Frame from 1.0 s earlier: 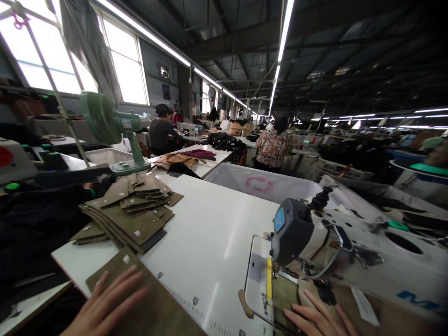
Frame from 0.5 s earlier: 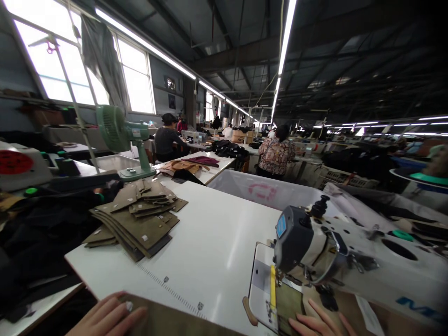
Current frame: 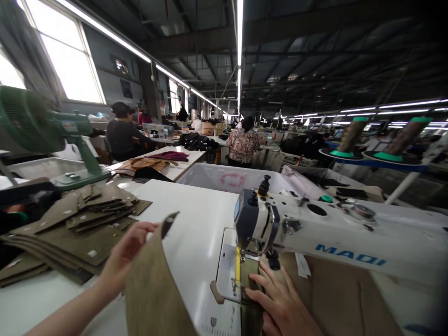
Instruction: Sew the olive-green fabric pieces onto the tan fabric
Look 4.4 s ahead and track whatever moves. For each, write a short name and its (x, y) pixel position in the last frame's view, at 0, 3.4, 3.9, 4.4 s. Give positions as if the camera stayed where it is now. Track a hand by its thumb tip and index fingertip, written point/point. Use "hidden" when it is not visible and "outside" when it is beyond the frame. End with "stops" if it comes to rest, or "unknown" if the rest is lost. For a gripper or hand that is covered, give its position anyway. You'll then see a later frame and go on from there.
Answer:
olive-green fabric piece: (154, 289) (227, 303) (229, 320) (183, 246)
tan fabric garment: (326, 297) hidden hidden (335, 331)
left hand: (148, 249)/(159, 249) outside outside (197, 256)/(203, 249)

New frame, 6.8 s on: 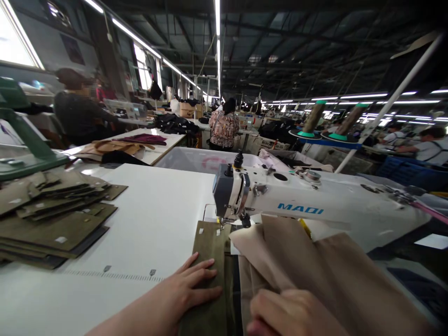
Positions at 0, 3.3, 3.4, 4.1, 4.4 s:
olive-green fabric piece: (208, 280) (208, 272) (208, 273) (207, 246) (207, 234)
tan fabric garment: (308, 275) hidden hidden (293, 265) (296, 264)
left hand: (201, 320)/(228, 292) (204, 267)/(223, 264) (203, 267)/(222, 264) unknown

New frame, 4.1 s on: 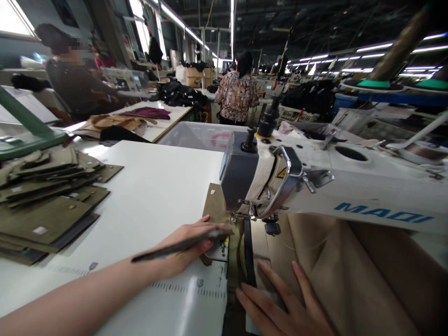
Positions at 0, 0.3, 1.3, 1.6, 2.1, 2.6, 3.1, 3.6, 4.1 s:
olive-green fabric piece: (212, 244) (211, 230) (214, 268) (213, 266) (214, 244) (216, 226) (218, 214) (220, 207) (216, 205)
tan fabric garment: (329, 275) (336, 278) (354, 301) (340, 287) (321, 267) (316, 262) (318, 249) (321, 239) (312, 240)
right hand: (253, 325)/(236, 296) (249, 333)/(238, 295) (254, 330)/(242, 303) outside/(241, 302) (249, 287)/(240, 272) (244, 253)/(239, 241) (245, 241)/(240, 229) (243, 231)/(241, 220) (242, 238)/(237, 223)

